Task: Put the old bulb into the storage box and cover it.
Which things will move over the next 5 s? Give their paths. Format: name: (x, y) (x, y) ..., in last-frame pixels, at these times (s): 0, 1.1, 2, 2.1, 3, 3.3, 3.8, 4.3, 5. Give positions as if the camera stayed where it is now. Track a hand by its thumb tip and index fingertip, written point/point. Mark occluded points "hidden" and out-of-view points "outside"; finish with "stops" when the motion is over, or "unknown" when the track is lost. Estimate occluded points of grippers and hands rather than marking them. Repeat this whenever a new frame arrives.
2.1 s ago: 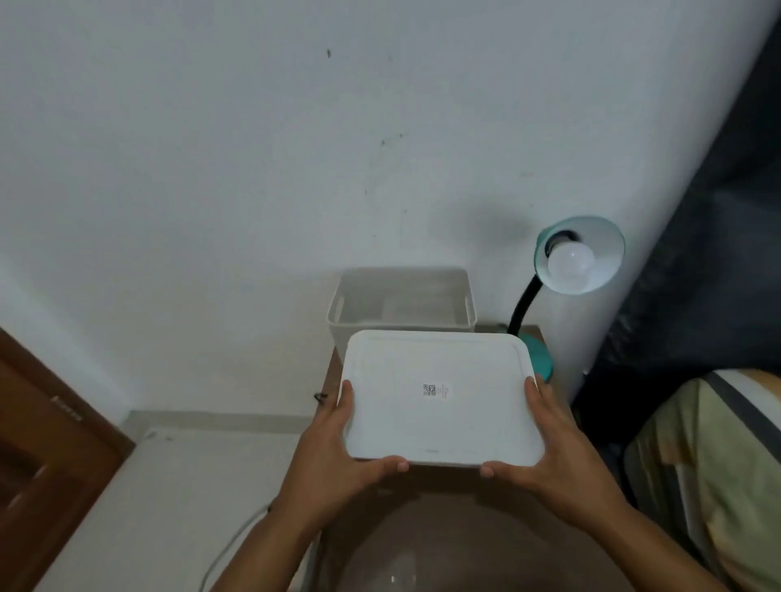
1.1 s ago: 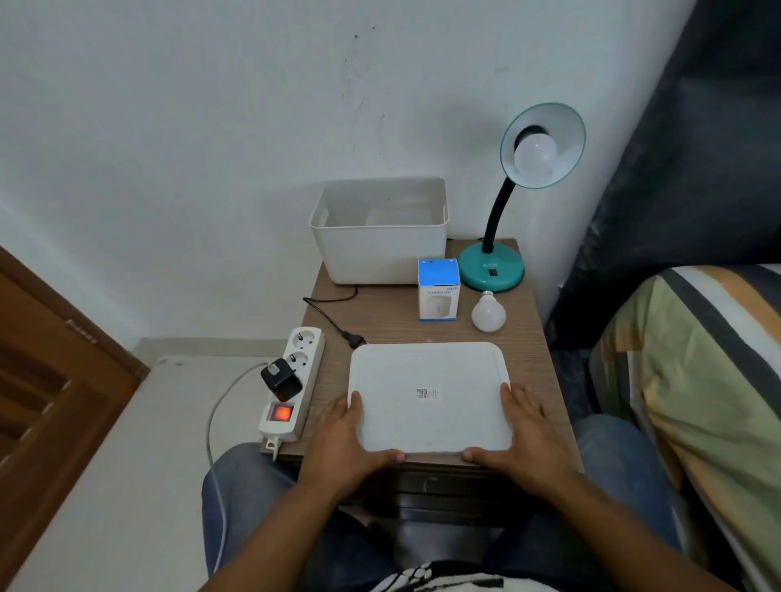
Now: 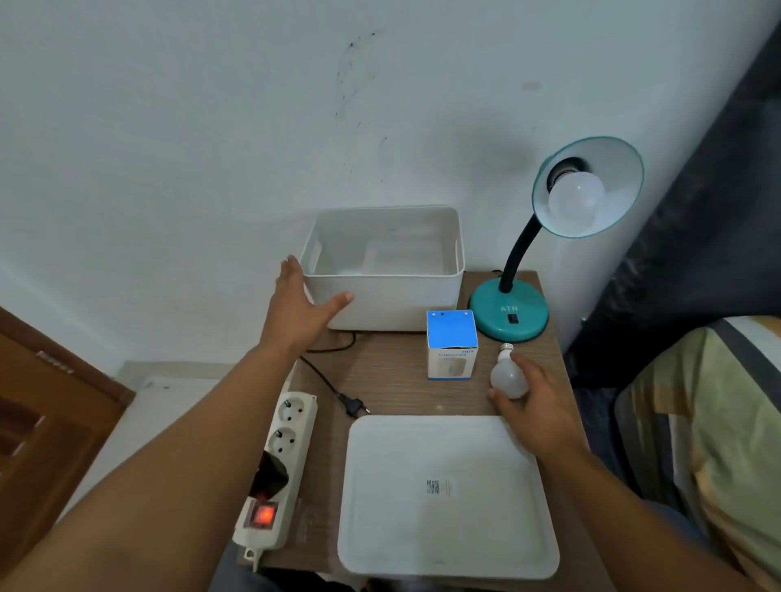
white storage box lid: (444, 492) (444, 492) (444, 492) (444, 492) (443, 487) (444, 489) (446, 439) (409, 283) (387, 237)
white light bulb: (508, 376) (421, 245) (419, 257) (419, 257) (419, 257) (419, 257) (419, 257) hidden hidden
left hand: (353, 290)/(290, 254) (344, 274)/(299, 245) (337, 290)/(289, 249) (342, 314)/(298, 267) (408, 568)/(352, 461) (408, 575)/(353, 463) (408, 534)/(343, 420) (371, 348)/(313, 261) (350, 273)/(315, 219)
right hand: (493, 389)/(516, 355) (410, 259)/(419, 227) (449, 286)/(462, 251) (467, 327)/(478, 289) (493, 581)/(519, 460) (491, 588)/(518, 466) (502, 543)/(531, 416) (453, 347)/(500, 249) (412, 272)/(457, 212)

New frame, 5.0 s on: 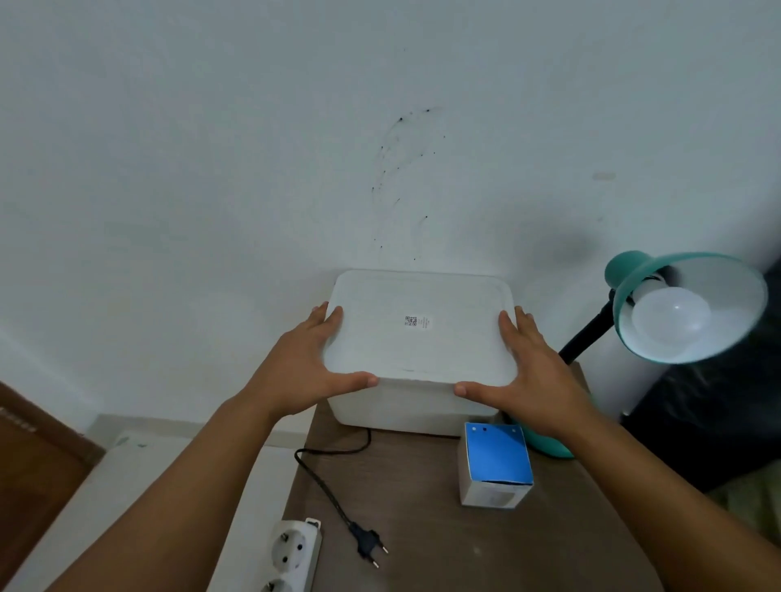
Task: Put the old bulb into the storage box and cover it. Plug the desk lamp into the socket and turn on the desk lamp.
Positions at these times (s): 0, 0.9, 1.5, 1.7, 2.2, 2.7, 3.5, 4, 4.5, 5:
black lamp plug with cord: (366, 541) (366, 541) (366, 541) (366, 541) (364, 535) (342, 534) (280, 548) (280, 557) (282, 555) (285, 547)
left hand: (378, 376)/(337, 300) (368, 382)/(325, 310) (288, 519)/(269, 449) (266, 563)/(254, 498) (263, 578)/(271, 531) (262, 580)/(275, 544) stops
right hand: (458, 387)/(506, 306) (455, 396)/(493, 314) (388, 495)/(389, 430) (360, 543)/(358, 491) (355, 545)/(359, 507) (334, 550)/(335, 526) (284, 546)/(279, 542) (277, 558)/(273, 551) (282, 554)/(278, 548) (285, 542)/(279, 535)

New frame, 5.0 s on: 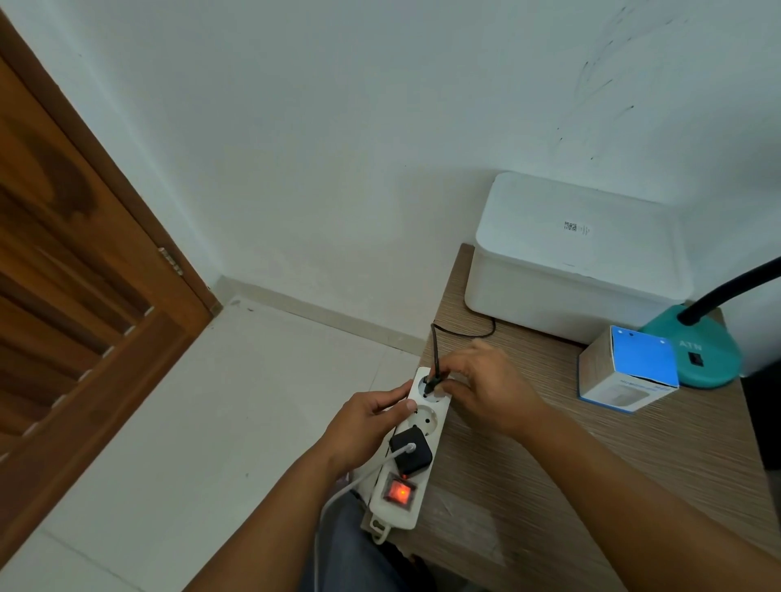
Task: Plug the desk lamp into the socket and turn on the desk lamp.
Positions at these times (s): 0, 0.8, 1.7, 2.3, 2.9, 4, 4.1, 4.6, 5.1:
left hand: (412, 401)/(421, 383) (413, 402)/(421, 384) (574, 438)/(570, 396) (712, 485)/(700, 423) (717, 438)/(676, 363) (717, 434)/(680, 364) (720, 434)/(683, 366) (720, 435)/(682, 366) (734, 433)/(677, 370)
right hand: (434, 380)/(427, 375) (426, 385)/(425, 374) (646, 495)/(646, 448) (734, 502)/(739, 458) (703, 408)/(715, 369) (702, 396)/(705, 360) (699, 396)/(702, 361) (697, 396)/(704, 360) (707, 394)/(706, 360)

